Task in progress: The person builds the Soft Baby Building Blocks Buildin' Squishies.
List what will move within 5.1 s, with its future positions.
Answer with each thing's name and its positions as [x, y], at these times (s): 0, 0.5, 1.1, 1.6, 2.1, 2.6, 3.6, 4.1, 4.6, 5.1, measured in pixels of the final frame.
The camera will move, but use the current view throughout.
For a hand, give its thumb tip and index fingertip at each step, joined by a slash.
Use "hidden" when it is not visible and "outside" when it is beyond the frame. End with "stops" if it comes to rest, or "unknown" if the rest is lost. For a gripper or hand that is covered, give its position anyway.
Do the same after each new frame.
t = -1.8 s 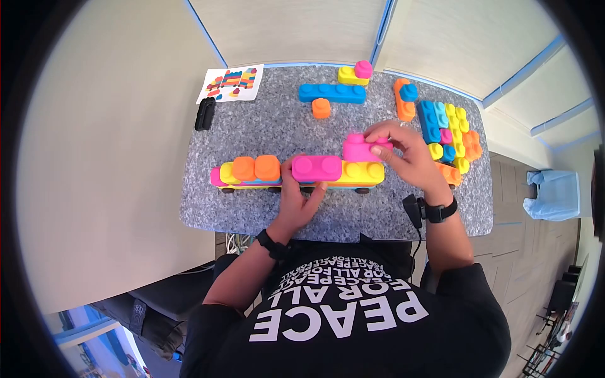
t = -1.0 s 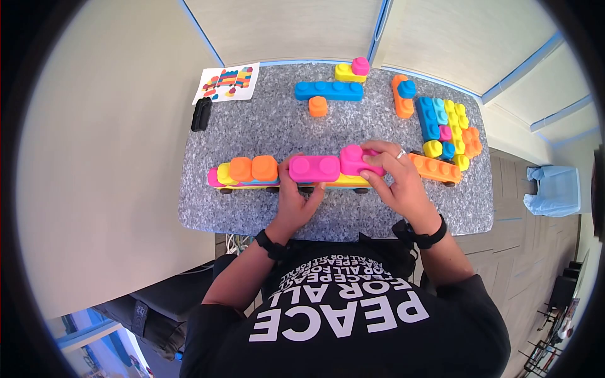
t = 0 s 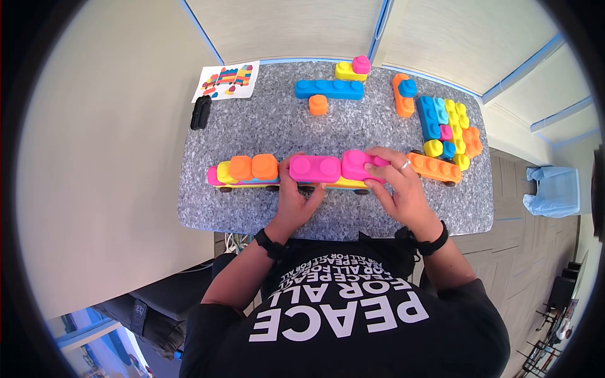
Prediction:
long blue four-stud block: [329, 90] [329, 90] [329, 90] [329, 88] [330, 84] [345, 144] [339, 168] [342, 166] stops
left hand: [322, 185]/[299, 155] [322, 185]/[299, 156] [322, 185]/[299, 155] [320, 185]/[297, 155] [321, 186]/[292, 150] [325, 184]/[285, 141] [326, 183]/[292, 146] [305, 174]/[294, 141] [309, 173]/[305, 147] [316, 113]/[332, 90]
right hand: [367, 185]/[367, 170] [360, 196]/[365, 179] [358, 194]/[360, 157] [349, 106]/[342, 79] [349, 98]/[345, 80] [380, 156]/[365, 128] [365, 191]/[354, 168] [357, 183]/[363, 155] [365, 175]/[369, 155] [365, 176]/[369, 155]

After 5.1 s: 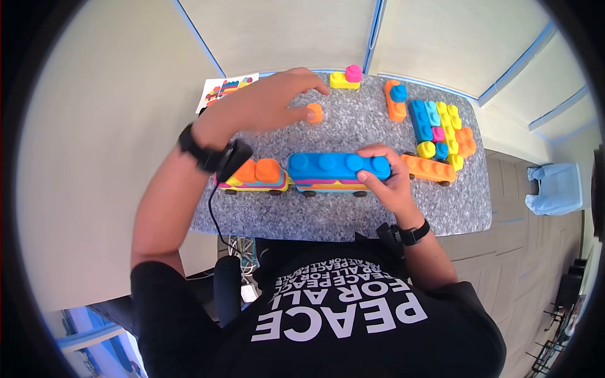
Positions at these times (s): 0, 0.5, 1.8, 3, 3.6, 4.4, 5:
toy block train: [299, 182] [299, 182] [299, 182] [299, 182] [295, 180] [256, 167] [258, 140]
long blue four-stud block: [338, 166] [338, 166] [338, 166] [338, 166] [318, 164] [332, 155] [318, 132]
small orange block: [315, 113] [310, 120] [294, 160] [293, 160] [273, 160] [251, 150] [242, 122]
orange wheeled base: [428, 169] [428, 169] [428, 169] [428, 169] [428, 169] [395, 168] [370, 157]
left hand: [308, 118]/[322, 97] [299, 131]/[303, 122] [301, 180]/[307, 147] [311, 182]/[309, 153] [289, 185]/[290, 153] [315, 172]/[329, 143] [304, 147]/[317, 119]
right hand: [356, 175]/[359, 156] [358, 172]/[359, 156] [352, 172]/[355, 156] [350, 175]/[357, 152] [343, 179]/[349, 147] [398, 179]/[393, 159] [366, 171]/[361, 150]

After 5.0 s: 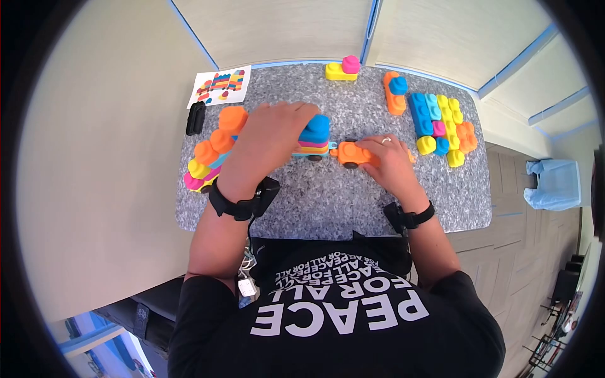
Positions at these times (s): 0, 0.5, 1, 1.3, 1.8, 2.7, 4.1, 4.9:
toy block train: [248, 144] [245, 143] [246, 146] [243, 146] [241, 142] [234, 143] [252, 145] [252, 145]
long blue four-stud block: [314, 128] [312, 123] [312, 126] [309, 125] [305, 119] [297, 120] [265, 125] [265, 125]
small orange block: [233, 120] [229, 118] [233, 122] [230, 122] [228, 122] [219, 124] stops
blue three-stud block: [421, 114] [421, 114] [421, 114] [421, 114] [421, 114] [426, 108] [358, 137] [363, 140]
left hand: [298, 145]/[312, 115] [295, 142]/[310, 111] [295, 146]/[307, 114] [294, 142]/[304, 112] [293, 137]/[303, 108] [283, 136]/[292, 109] [342, 147]/[352, 121] [346, 149]/[353, 131]
right hand: [364, 168]/[359, 146] [363, 164]/[358, 142] [358, 163]/[354, 141] [356, 161]/[352, 140] [356, 155]/[355, 134] [433, 124]/[436, 114] [372, 155]/[366, 138] [383, 155]/[387, 123]

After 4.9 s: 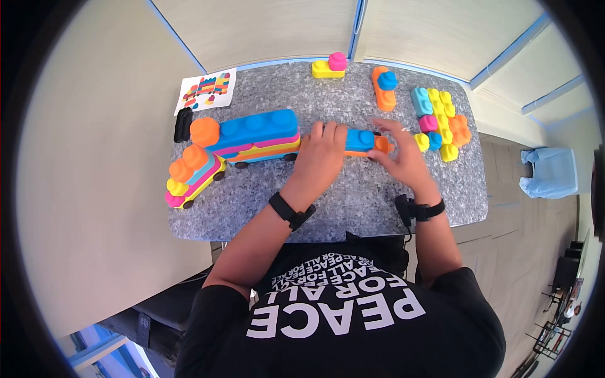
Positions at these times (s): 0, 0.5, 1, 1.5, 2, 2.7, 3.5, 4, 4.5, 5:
small yellow block: [422, 142] [416, 139] [385, 135] [384, 141] [384, 140] [387, 142] [387, 142] [387, 142] hidden hidden
orange two-stud block: [457, 130] [457, 130] [457, 130] [457, 130] [457, 130] [460, 123] [413, 107] [381, 130] [379, 131] [382, 137]
left hand: [335, 149]/[342, 130] [335, 147]/[342, 129] [337, 147]/[342, 130] [335, 147]/[342, 129] [335, 147]/[341, 129] [346, 170]/[350, 134] [340, 188]/[336, 150] [334, 187]/[332, 143] stops
right hand: [373, 154]/[376, 121] [418, 148]/[416, 128] [385, 145]/[380, 122] [382, 152]/[380, 131] [381, 155]/[375, 128] [451, 121]/[459, 110] [428, 118]/[424, 103] [394, 131]/[386, 119] [387, 144]/[382, 124] [385, 153]/[384, 133]

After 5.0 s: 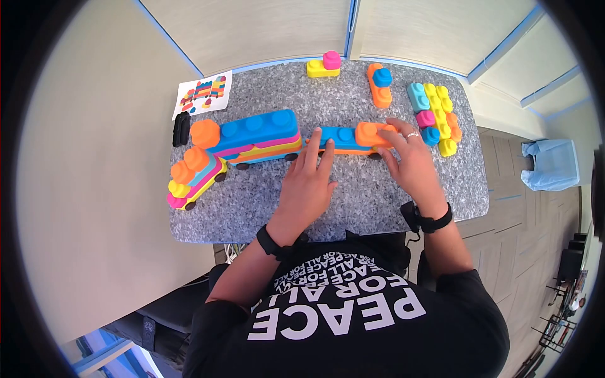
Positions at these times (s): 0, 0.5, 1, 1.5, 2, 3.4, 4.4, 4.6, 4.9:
orange two-stud block: [455, 126] [455, 126] [455, 126] [455, 126] [455, 126] [334, 127] [333, 134] [334, 134] [339, 137]
right hand: [382, 150]/[380, 130] [382, 149]/[384, 123] [365, 149]/[379, 123] [365, 147]/[376, 125] [375, 148]/[379, 117] [348, 128]/[342, 110] [349, 140]/[345, 127] [351, 141]/[346, 124] [378, 132]/[377, 112]

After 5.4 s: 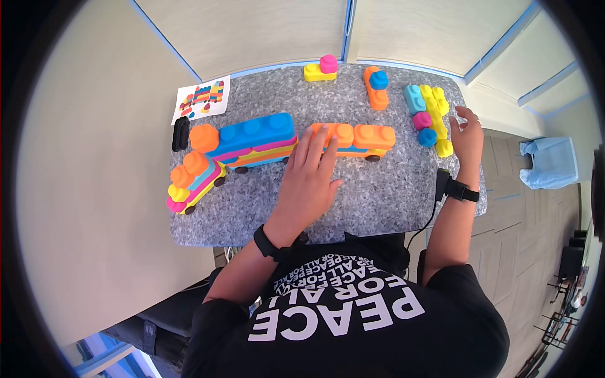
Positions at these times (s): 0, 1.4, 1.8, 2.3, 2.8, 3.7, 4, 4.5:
yellow two-stud block: [441, 100] [355, 115] [338, 124] [338, 128] stops
small yellow block: [444, 147] [444, 147] [444, 147] [444, 147] [445, 145] [410, 117] [374, 124] [371, 127]
left hand: [336, 181]/[335, 138] [342, 182]/[340, 143] [338, 181]/[336, 146] [335, 184]/[331, 153] [343, 180]/[343, 138] [346, 171]/[348, 126] stops
right hand: [450, 117]/[455, 107] [366, 121]/[371, 103] [350, 132]/[353, 116] [360, 139]/[355, 125] [437, 136]/[449, 122] [416, 125]/[419, 104] [380, 131]/[380, 111] [375, 139]/[375, 118]

